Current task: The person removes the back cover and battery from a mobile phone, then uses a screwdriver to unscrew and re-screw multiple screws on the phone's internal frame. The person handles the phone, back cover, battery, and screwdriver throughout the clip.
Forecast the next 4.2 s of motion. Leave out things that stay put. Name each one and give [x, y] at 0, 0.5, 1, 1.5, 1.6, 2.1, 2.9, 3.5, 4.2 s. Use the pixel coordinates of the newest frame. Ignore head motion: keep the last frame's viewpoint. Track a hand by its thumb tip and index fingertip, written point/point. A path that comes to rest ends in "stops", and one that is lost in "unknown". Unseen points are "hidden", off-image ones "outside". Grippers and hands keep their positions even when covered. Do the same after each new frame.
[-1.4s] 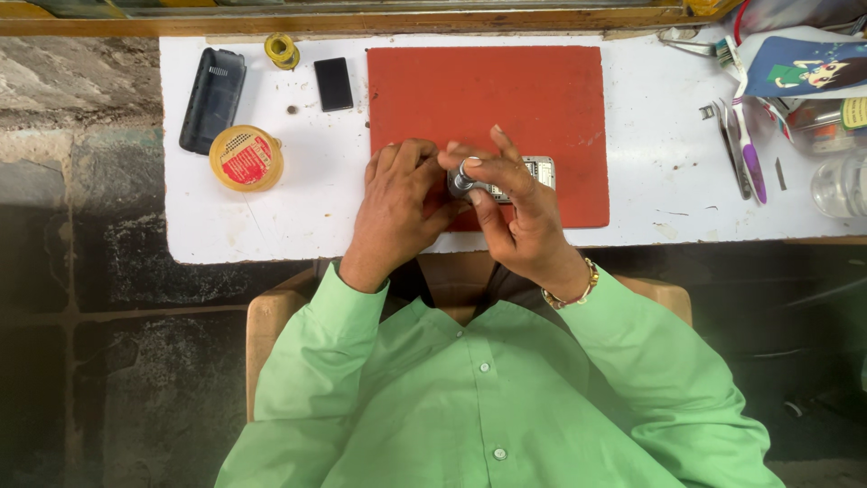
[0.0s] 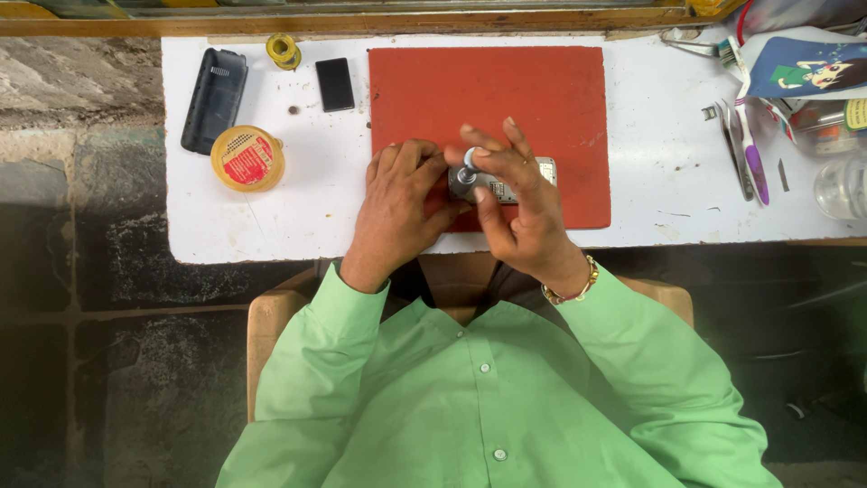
gray precision screwdriver: [467, 172] [467, 176] [464, 181] [468, 173] [462, 180] [466, 170] [486, 173] [523, 171] [535, 175]
left hand: [458, 210]/[454, 160] [456, 212]/[455, 159] [450, 212]/[455, 158] [452, 211]/[454, 158] [452, 213]/[454, 158] [454, 214]/[454, 156] [450, 197]/[445, 187] [298, 104]/[291, 99] [263, 112]/[307, 91]
right hand: [472, 190]/[474, 158] [459, 199]/[480, 166] [466, 201]/[469, 174] [463, 189]/[477, 156] [468, 197]/[478, 163] [458, 190]/[473, 156] [484, 191]/[517, 157] [514, 188]/[562, 152] [524, 189]/[576, 155]

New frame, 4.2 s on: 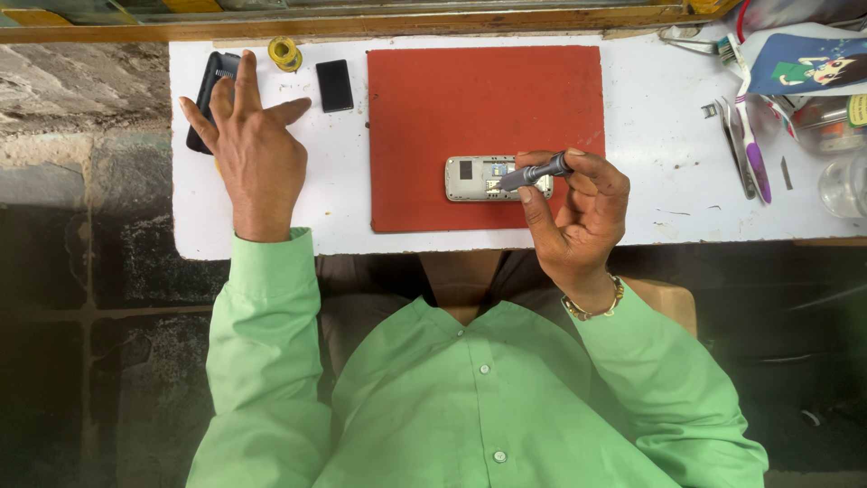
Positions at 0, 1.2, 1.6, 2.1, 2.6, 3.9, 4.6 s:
gray precision screwdriver: [531, 174] [532, 161] [511, 151] [487, 150] [455, 132] [458, 128] [450, 135]
left hand: [266, 113]/[310, 93] [433, 205]/[417, 149] [466, 212]/[451, 157] stops
right hand: [522, 188]/[572, 152] [524, 176]/[574, 137] [504, 168]/[553, 128] [480, 167]/[514, 131] [439, 158]/[457, 103] [455, 148]/[465, 93] [449, 159]/[454, 107]

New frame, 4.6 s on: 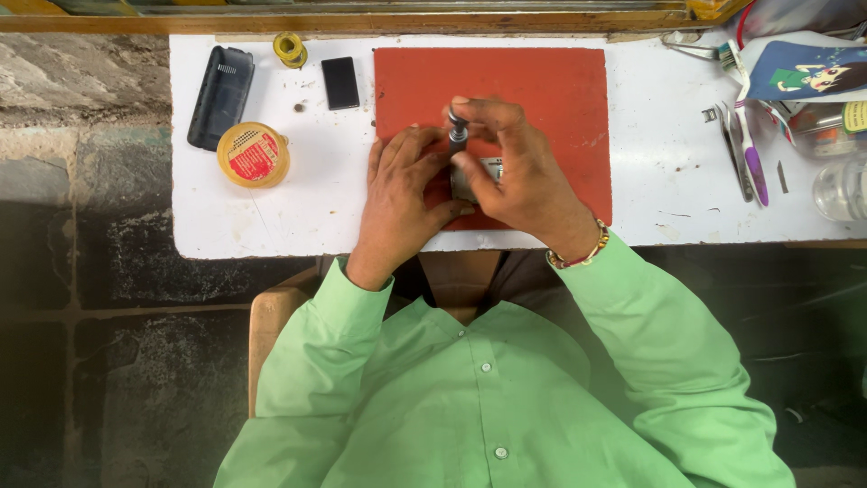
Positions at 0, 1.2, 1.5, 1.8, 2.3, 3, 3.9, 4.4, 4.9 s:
gray precision screwdriver: [458, 134] [459, 131] [464, 136] [463, 131] [457, 137] [459, 134] [465, 134] [477, 136] [465, 129]
right hand: [455, 159]/[464, 106] [450, 162]/[469, 107] [454, 154]/[469, 108] [457, 158]/[477, 107] [447, 167]/[465, 116] [465, 154]/[466, 109] [467, 160]/[479, 112] [468, 143]/[491, 111] [453, 157]/[473, 103]

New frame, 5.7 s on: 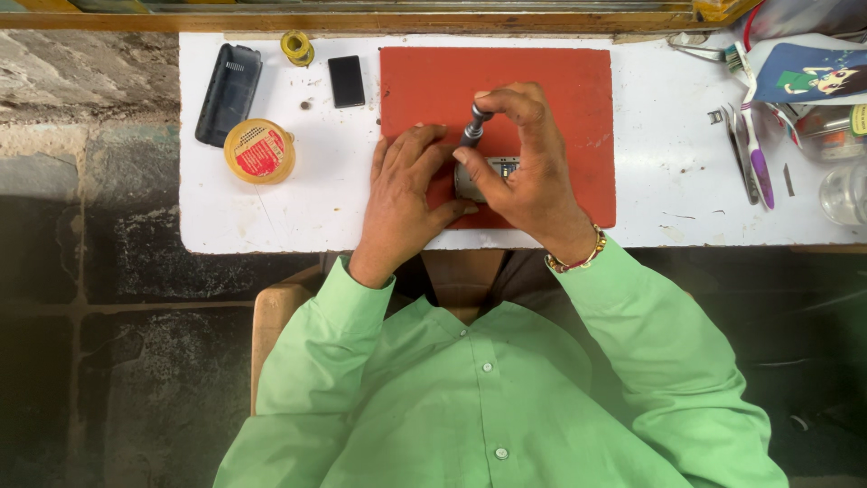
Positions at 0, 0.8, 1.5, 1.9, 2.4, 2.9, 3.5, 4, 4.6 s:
mobile phone body: [507, 178] [505, 177] [479, 188] [478, 188] [507, 180] [507, 179] [507, 179] [503, 180] [479, 186]
gray precision screwdriver: [473, 131] [470, 130] [459, 139] [473, 138] [510, 140] [517, 146] [511, 149] [496, 148] [471, 137]
left hand: [472, 209]/[455, 149] [470, 209]/[454, 151] [475, 210]/[454, 153] [473, 209]/[454, 152] [467, 200]/[448, 141] [465, 188]/[462, 155] [476, 203]/[455, 156] stops
right hand: [464, 151]/[482, 101] [454, 154]/[477, 106] [452, 150]/[456, 134] [455, 149]/[464, 111] [506, 153]/[500, 136] [506, 158]/[513, 138] [502, 161]/[507, 135] [491, 160]/[487, 132] [459, 150]/[458, 117]

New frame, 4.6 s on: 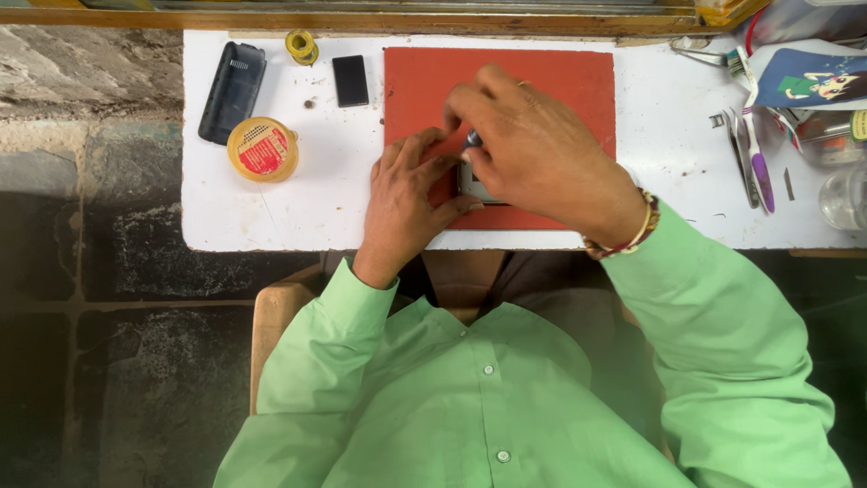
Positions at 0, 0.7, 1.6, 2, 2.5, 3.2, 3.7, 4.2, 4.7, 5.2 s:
mobile phone body: [481, 187] [494, 187] [508, 179] [507, 178] [513, 147] [528, 133] [551, 128] [565, 131] [562, 137] [559, 137]
gray precision screwdriver: [474, 138] [483, 134] [623, 118] [647, 139] [634, 146] stops
left hand: [476, 206]/[458, 159] [477, 205]/[459, 158] [479, 210]/[459, 157] [477, 205]/[457, 154] [452, 149]/[447, 134] [442, 154]/[438, 126] [442, 158]/[440, 128] [478, 153]/[464, 139] [469, 129]/[456, 128] [324, 71]/[307, 84]
right hand: [462, 151]/[461, 118] [465, 149]/[472, 122] [614, 128]/[631, 119] [631, 142]/[649, 135] [517, 161]/[515, 129] [518, 160]/[519, 117] [542, 148]/[546, 108] [540, 158]/[575, 96] [537, 163]/[572, 101] [538, 164]/[570, 105]

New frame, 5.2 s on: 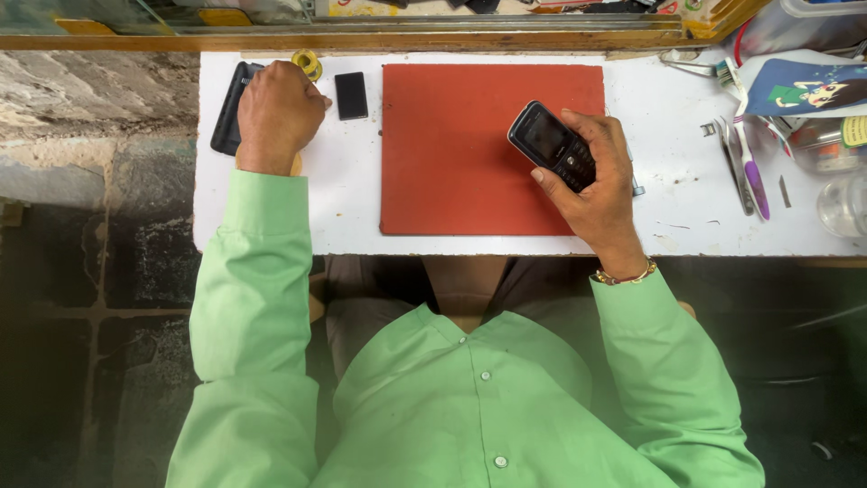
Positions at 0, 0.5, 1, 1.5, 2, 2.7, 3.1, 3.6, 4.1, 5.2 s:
mobile phone body: [554, 146] [560, 142] [548, 158] [536, 136] [534, 136] [533, 136] [513, 152] [500, 159] stops
gray precision screwdriver: [638, 187] [638, 187] [638, 187] hidden hidden hidden hidden [621, 152] [614, 184] [584, 179]
left hand: [331, 87]/[315, 100] [328, 74]/[327, 76] [503, 154]/[499, 117] [484, 131]/[488, 123] [484, 132]/[488, 125] [485, 131]/[488, 120] [488, 147]/[485, 115] [480, 187]/[477, 127] stops
right hand: [534, 173]/[563, 115] [553, 164]/[568, 120] [575, 150]/[559, 132] [592, 150]/[592, 116] [594, 147]/[589, 112] [595, 145]/[587, 112] [609, 144]/[609, 129] [610, 154]/[626, 145] [613, 180]/[616, 170] [579, 180]/[579, 167]

